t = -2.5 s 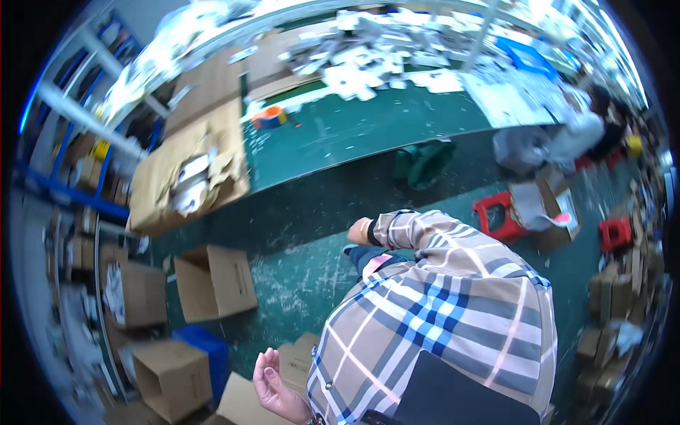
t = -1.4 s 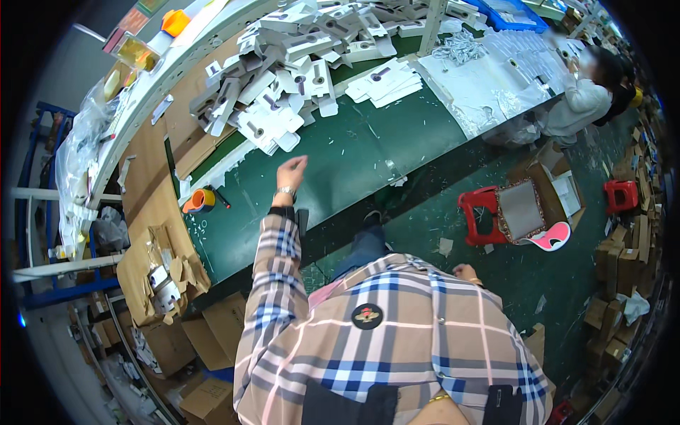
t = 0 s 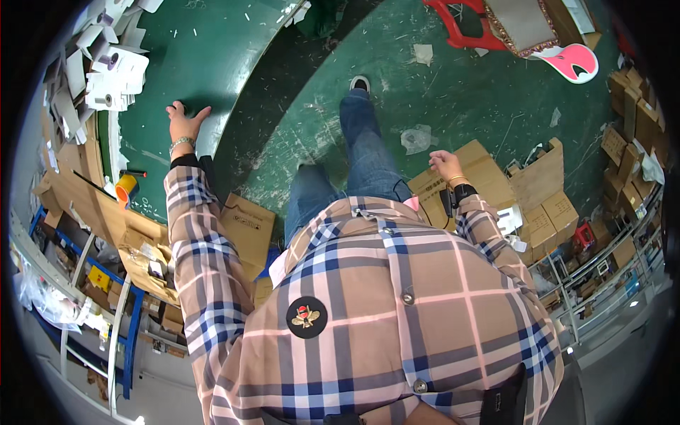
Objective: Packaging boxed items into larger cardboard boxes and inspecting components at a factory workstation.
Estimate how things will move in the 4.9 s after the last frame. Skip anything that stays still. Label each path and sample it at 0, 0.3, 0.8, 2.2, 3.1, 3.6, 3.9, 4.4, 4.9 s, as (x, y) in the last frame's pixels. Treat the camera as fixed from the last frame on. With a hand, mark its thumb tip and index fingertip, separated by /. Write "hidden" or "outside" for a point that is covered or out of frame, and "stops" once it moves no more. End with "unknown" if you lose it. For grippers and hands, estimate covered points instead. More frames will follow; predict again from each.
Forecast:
left hand: (208, 108)/(174, 101) (208, 109)/(174, 100) (208, 102)/(173, 95) outside unknown
right hand: (432, 155)/(429, 153) (432, 159)/(429, 157) (448, 131)/(445, 129) unknown

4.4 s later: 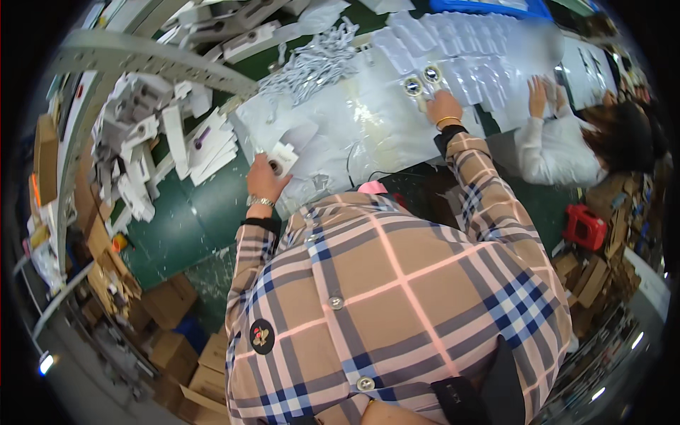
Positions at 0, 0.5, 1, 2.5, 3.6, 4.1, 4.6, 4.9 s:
white product box: (285, 157) (258, 154) (285, 174) (283, 188) (274, 180) (275, 180) (283, 174) (282, 173)
handheld device in clear tray: (416, 93) (376, 114) (353, 123) (307, 159) (283, 168) (285, 165) (300, 159) (292, 162)
handheld device in clear tray: (435, 81) (403, 110) (406, 115) stops
coiled white cable: hidden (264, 120) (264, 120) (264, 120) (276, 115) (289, 151) (312, 142) hidden
left hand: (289, 175)/(266, 159) (270, 169)/(248, 152) (289, 193)/(271, 169) (286, 210)/(271, 181) (281, 195)/(270, 168) (283, 190)/(287, 160) (283, 187)/(290, 155) (283, 187)/(289, 154)
right hand: (427, 98)/(435, 98) (381, 134)/(386, 127) (371, 106)/(360, 95) (315, 168)/(305, 127) (280, 113)/(272, 110) (295, 152)/(297, 152) (319, 147)/(318, 145) (307, 147)/(304, 145)

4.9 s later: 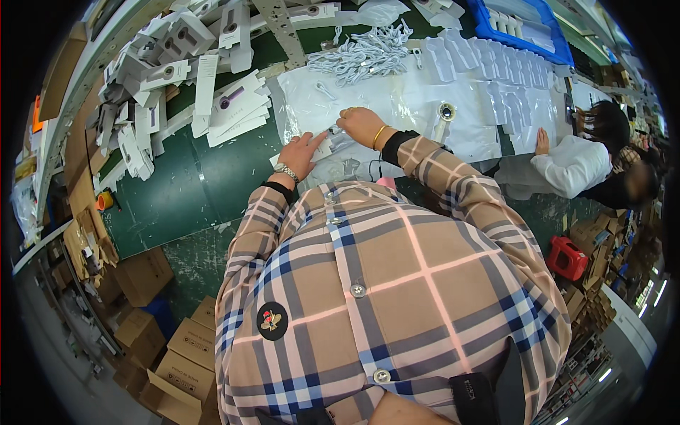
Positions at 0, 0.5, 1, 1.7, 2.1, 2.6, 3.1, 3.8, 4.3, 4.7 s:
white product box: (318, 148) (317, 147) (317, 147) (318, 146) (275, 143) (182, 205) stops
white product box: (205, 88) (205, 88) (205, 88) (205, 88) (205, 88) (205, 88) (226, 130) (351, 128) (328, 131) (314, 140)
handheld device in clear tray: (443, 121) (443, 121) (443, 121) (443, 121) (443, 121) (443, 121) (443, 121) (443, 121) (437, 126) (413, 124)
left hand: (310, 164)/(326, 132) (311, 165)/(319, 128) (312, 163)/(317, 129) (314, 163)/(310, 137) (272, 169)/(258, 149) (208, 144)/(197, 138) (213, 139)/(216, 126) (347, 148)/(352, 114) (320, 164)/(302, 134) (314, 172)/(291, 146)
right hand: (346, 128)/(343, 126) (333, 132)/(330, 130) (333, 136)/(330, 136) (333, 144)/(323, 131) (316, 144)/(307, 126) (389, 159)/(386, 148) (345, 137)/(342, 128) (349, 127)/(348, 124) (437, 115)/(428, 100) (428, 132)/(419, 111)

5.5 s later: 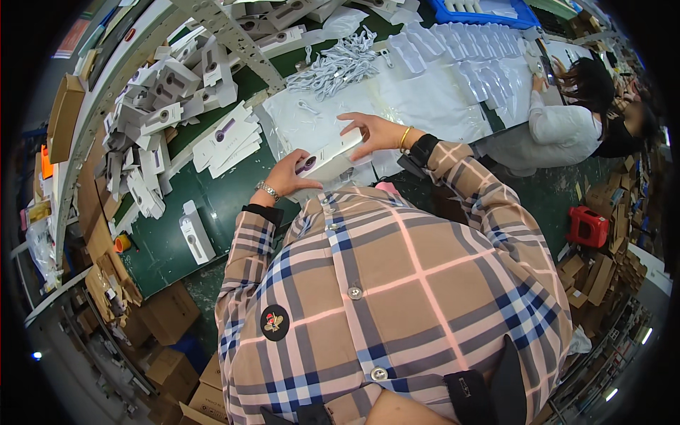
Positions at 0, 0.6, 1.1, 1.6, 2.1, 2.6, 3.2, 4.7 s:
white product box: (328, 158) (318, 167) (307, 181) (307, 180) (312, 177) (315, 176) (312, 177) (317, 172)
handheld device in clear tray: (359, 134) (335, 153) (326, 165) (326, 162) (329, 165) (339, 154) (334, 158) hidden
coiled white cable: (308, 108) (308, 108) (303, 109) (320, 125) (333, 160) (346, 145) (332, 146) hidden
left hand: (319, 188)/(307, 159) (317, 190)/(304, 163) (310, 196)/(297, 172) (319, 191)/(320, 163) (318, 187)/(322, 162) (318, 187)/(323, 158) (318, 188)/(323, 158) (321, 188)/(314, 161)
right hand: (353, 158)/(338, 125) (333, 138)/(339, 152) (313, 122)/(307, 116) (333, 132)/(318, 121) (338, 164)/(338, 155) (350, 146)/(352, 140) (342, 146)/(341, 141) (328, 148)/(329, 138)

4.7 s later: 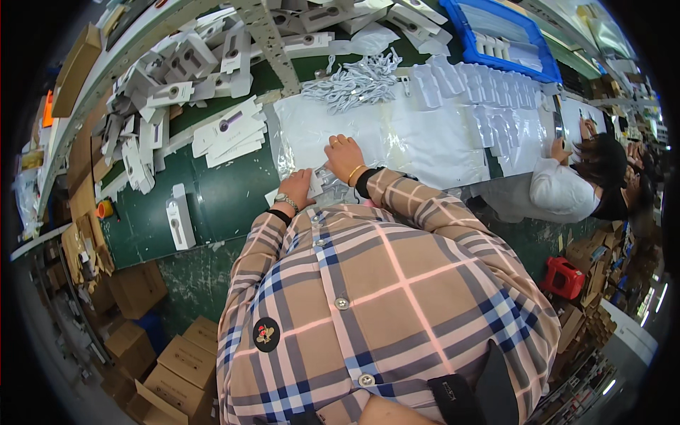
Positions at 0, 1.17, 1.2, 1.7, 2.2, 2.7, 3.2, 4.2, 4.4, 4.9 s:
white product box: (312, 183) (289, 151) (298, 148) (339, 162) (339, 164) (343, 168) (365, 168) (343, 174) (330, 180) (295, 193)
left hand: (313, 199)/(312, 170) (259, 127)/(271, 121) (268, 126)/(280, 121) (336, 126)/(335, 130) (338, 126)/(356, 126) (336, 133)/(348, 122) (362, 128)/(369, 119) (335, 148)/(334, 133) (325, 157)/(320, 142) (300, 182)/(289, 152)
right hand: (329, 162)/(332, 152) (298, 177)/(293, 135) (303, 178)/(300, 137) (369, 134)/(345, 142) (349, 131)/(343, 132) (356, 136)/(351, 133) (381, 127)/(382, 120) (362, 143)/(358, 136) (344, 141)/(338, 140) (299, 159)/(300, 161)

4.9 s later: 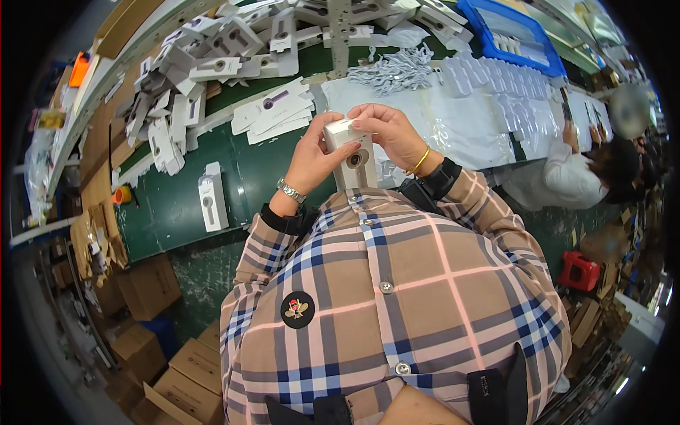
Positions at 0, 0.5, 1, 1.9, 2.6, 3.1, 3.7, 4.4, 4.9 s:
white product box: (212, 199) (212, 199) (212, 199) (212, 199) (212, 199) (212, 199) (212, 199) (196, 184) (224, 194)
white product box: (351, 157) (342, 185) (349, 211) (276, 259) (236, 302) (195, 290) (169, 237) stops
left hand: (356, 146)/(343, 120) (337, 175)/(319, 151) (339, 205)/(321, 184) (261, 255)/(245, 236) (220, 304)/(207, 288) (183, 290)/(166, 280) (182, 236)/(160, 237) (202, 225)/(184, 213) (215, 202)/(208, 194)
right hand: (358, 123)/(357, 125) (344, 164)/(350, 161) (341, 197)/(348, 191) (260, 247)/(254, 246) (211, 295)/(208, 291) (173, 272)/(169, 265) (252, 200)/(255, 199) (195, 218)/(188, 183) (221, 204)/(215, 183)

